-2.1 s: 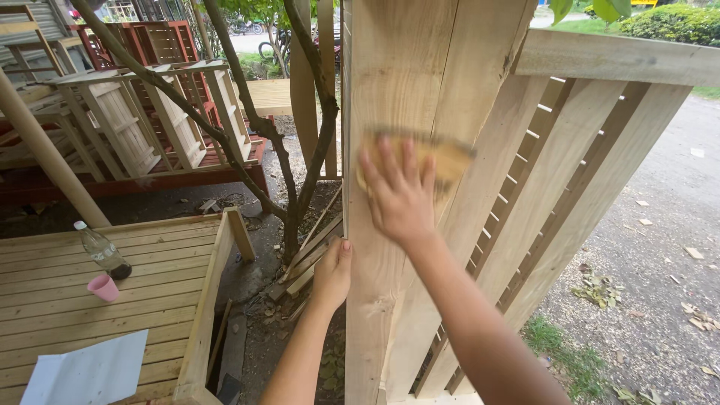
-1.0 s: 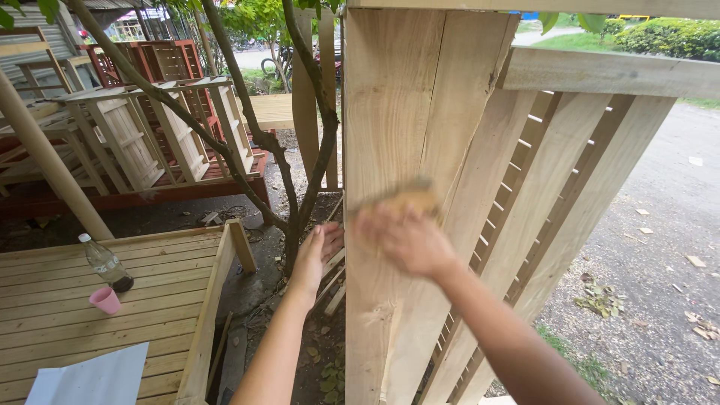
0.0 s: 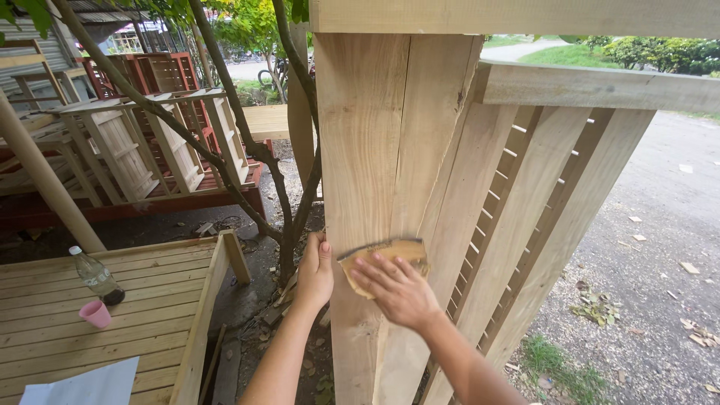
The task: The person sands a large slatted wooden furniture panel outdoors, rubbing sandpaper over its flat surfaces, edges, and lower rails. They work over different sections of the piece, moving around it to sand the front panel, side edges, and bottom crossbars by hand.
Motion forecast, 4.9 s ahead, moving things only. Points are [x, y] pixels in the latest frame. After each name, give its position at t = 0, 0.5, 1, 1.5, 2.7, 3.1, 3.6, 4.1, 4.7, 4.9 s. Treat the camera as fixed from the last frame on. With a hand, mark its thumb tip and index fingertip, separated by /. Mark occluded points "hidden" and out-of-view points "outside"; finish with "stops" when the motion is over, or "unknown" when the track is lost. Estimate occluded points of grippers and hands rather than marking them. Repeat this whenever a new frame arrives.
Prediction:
tan and black sandpaper sheet: [385, 263] [420, 247] [417, 266] [429, 220] [434, 179] [440, 159] [435, 180] [438, 165] [430, 178] [436, 173]
left hand: [329, 230]/[332, 233] [334, 197]/[338, 195] [341, 198]/[341, 198] [341, 201]/[342, 202] [379, 169]/[327, 151] [377, 170]/[322, 147] [379, 171]/[328, 151] stops
right hand: [365, 288]/[340, 263] [383, 255]/[374, 226] [381, 275]/[376, 239] [387, 237]/[392, 194] [420, 162]/[438, 147] [421, 151]/[421, 149] [426, 155]/[437, 137] [420, 169]/[408, 173] [416, 170]/[450, 143] [420, 172]/[431, 156]

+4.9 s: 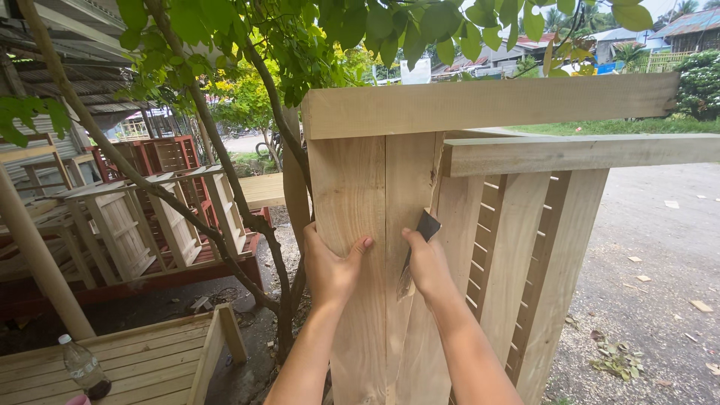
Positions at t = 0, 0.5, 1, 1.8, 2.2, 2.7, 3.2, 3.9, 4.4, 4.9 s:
tan and black sandpaper sheet: [423, 234] [425, 241] [431, 233] [429, 257] [434, 249] [430, 244] [421, 256] [417, 254] [425, 216] [413, 208]
right hand: [407, 234]/[417, 218] [411, 236]/[438, 212] [417, 238]/[418, 230] [417, 245]/[421, 231] [422, 246]/[417, 240] [417, 247]/[411, 245] [409, 253]/[406, 250] [407, 255]/[410, 241] [407, 216]/[417, 204] [394, 205]/[441, 178]

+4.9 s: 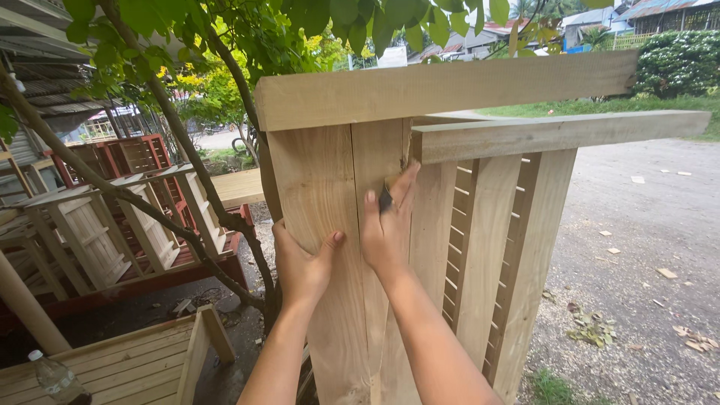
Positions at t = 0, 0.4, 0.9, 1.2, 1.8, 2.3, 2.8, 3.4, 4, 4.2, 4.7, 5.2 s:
tan and black sandpaper sheet: [388, 197] [389, 247] [401, 222] [379, 295] [380, 341] [362, 274] [380, 204] [383, 386] [390, 332] [383, 344] [367, 370] [367, 348]
left hand: [341, 232]/[293, 216] [339, 231]/[291, 215] [342, 230]/[294, 211] [287, 249]/[300, 236] [304, 295]/[320, 283] [285, 299]/[322, 281] [272, 333]/[294, 314] [294, 402]/[316, 386] outside/[361, 404] outside/[353, 404] [323, 380]/[335, 366] [323, 374]/[339, 367]
right hand: [369, 196]/[415, 165] [384, 228]/[412, 193] [355, 230]/[364, 185] [342, 306]/[326, 268] [354, 358]/[324, 331] [309, 306]/[296, 266] [319, 243]/[319, 192] [357, 397]/[317, 399] [352, 335]/[372, 289] [343, 350]/[361, 305] [326, 370]/[339, 333] [327, 348]/[344, 313]

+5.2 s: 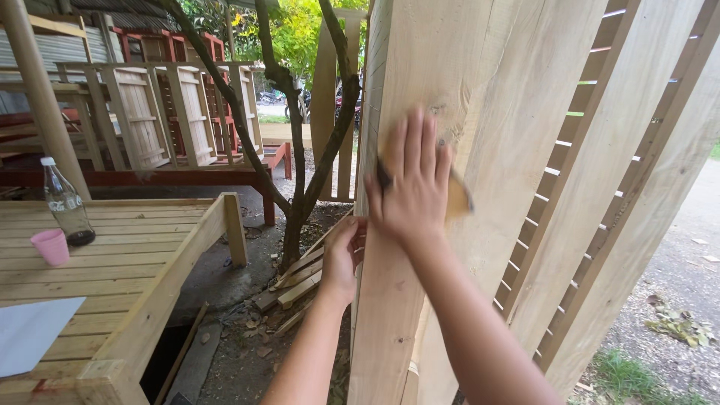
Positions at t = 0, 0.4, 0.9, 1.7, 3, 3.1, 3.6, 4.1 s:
tan and black sandpaper sheet: [425, 180] [415, 319] [417, 248] [419, 304] [432, 332] [431, 326] [415, 236] [429, 120]
left hand: [359, 203]/[379, 207] [350, 211]/[375, 214] [355, 226]/[381, 240] [353, 224]/[391, 225] [339, 236]/[379, 245] [342, 237]/[383, 246] [331, 243]/[383, 238] [335, 243]/[376, 241]
right hand: [370, 173]/[406, 117] [357, 310]/[371, 261] [369, 235]/[401, 186] [367, 307]/[383, 257] [380, 336]/[391, 288] [384, 336]/[391, 288] [363, 236]/[386, 185] [368, 124]/[408, 65]

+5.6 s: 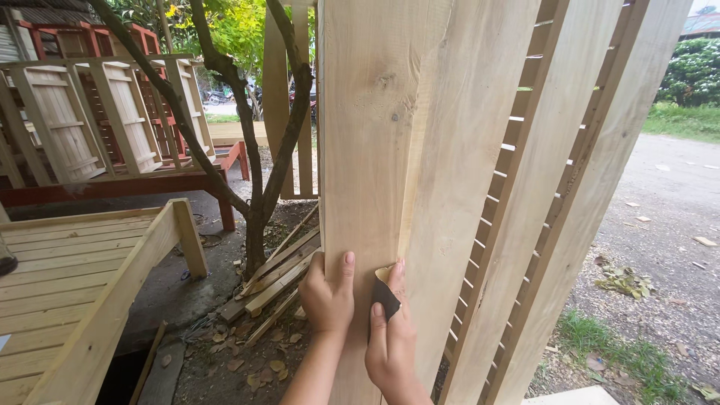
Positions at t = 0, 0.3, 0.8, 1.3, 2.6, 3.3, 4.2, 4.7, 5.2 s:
tan and black sandpaper sheet: [386, 292] [388, 274] [386, 267] [386, 273] [386, 219] [411, 203] [375, 312] [262, 260] [350, 315]
left hand: [352, 244]/[340, 253] [343, 243]/[337, 256] [323, 251]/[334, 267] [326, 252]/[335, 269] [329, 249]/[339, 262] [329, 245]/[343, 259] [325, 240]/[331, 232] [277, 260]/[257, 225] [363, 303]/[309, 272]
right hand: [380, 300]/[397, 260] [383, 276]/[399, 243] [378, 303]/[394, 249] [380, 308]/[403, 247] [372, 252]/[389, 207] [383, 233]/[413, 189] [385, 329]/[375, 303] [414, 252]/[403, 242] [403, 258]/[383, 285]

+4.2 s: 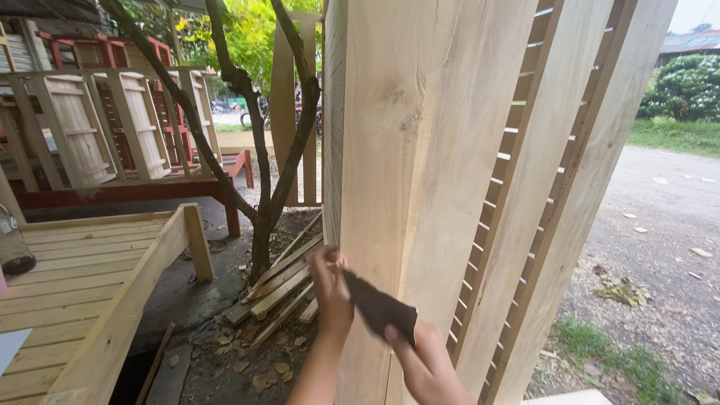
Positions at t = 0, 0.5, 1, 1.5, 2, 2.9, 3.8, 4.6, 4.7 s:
tan and black sandpaper sheet: [380, 309] [279, 256] [358, 310] [349, 318] [352, 323] [343, 307] [347, 252] [348, 328] [347, 373]
left hand: [336, 239]/[340, 233] [294, 256]/[275, 224] [370, 299]/[320, 269] [371, 310]/[313, 283] [367, 308]/[303, 293] [354, 304]/[306, 282] [334, 222]/[338, 231] [328, 285]/[339, 282] [324, 326]/[338, 322]
right hand: [390, 324]/[381, 301] [417, 253]/[407, 245] [407, 259]/[387, 285] [406, 264]/[383, 285] [409, 267]/[378, 268] [409, 264]/[379, 271] [410, 266]/[386, 280] [407, 265]/[392, 291] [405, 266]/[390, 291]

